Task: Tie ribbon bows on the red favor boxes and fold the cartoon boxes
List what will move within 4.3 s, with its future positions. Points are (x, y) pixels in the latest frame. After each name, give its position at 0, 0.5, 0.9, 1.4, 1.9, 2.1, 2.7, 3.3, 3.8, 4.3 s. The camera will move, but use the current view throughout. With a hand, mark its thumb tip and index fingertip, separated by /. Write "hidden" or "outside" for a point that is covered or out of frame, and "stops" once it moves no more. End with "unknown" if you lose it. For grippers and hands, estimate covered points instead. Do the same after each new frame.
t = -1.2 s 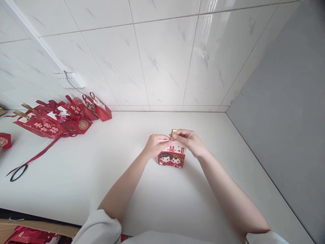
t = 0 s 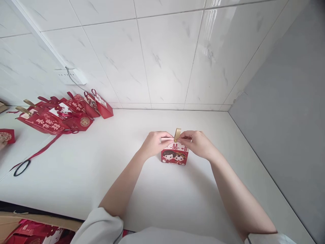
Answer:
left hand: (172, 141)/(174, 142) (170, 138)/(171, 141) (169, 137)/(172, 139) (170, 138)/(171, 141) (170, 138)/(171, 141) (170, 140)/(170, 141) (170, 140)/(168, 142) (168, 141)/(167, 144) (168, 140)/(167, 144) (162, 130)/(163, 125)

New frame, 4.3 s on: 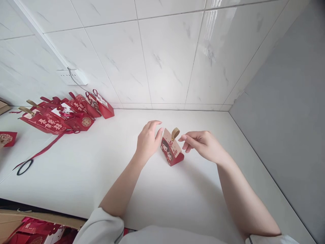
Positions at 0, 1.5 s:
left hand: (163, 130)/(164, 124) (175, 142)/(173, 146)
right hand: (184, 136)/(185, 147) (183, 137)/(173, 136)

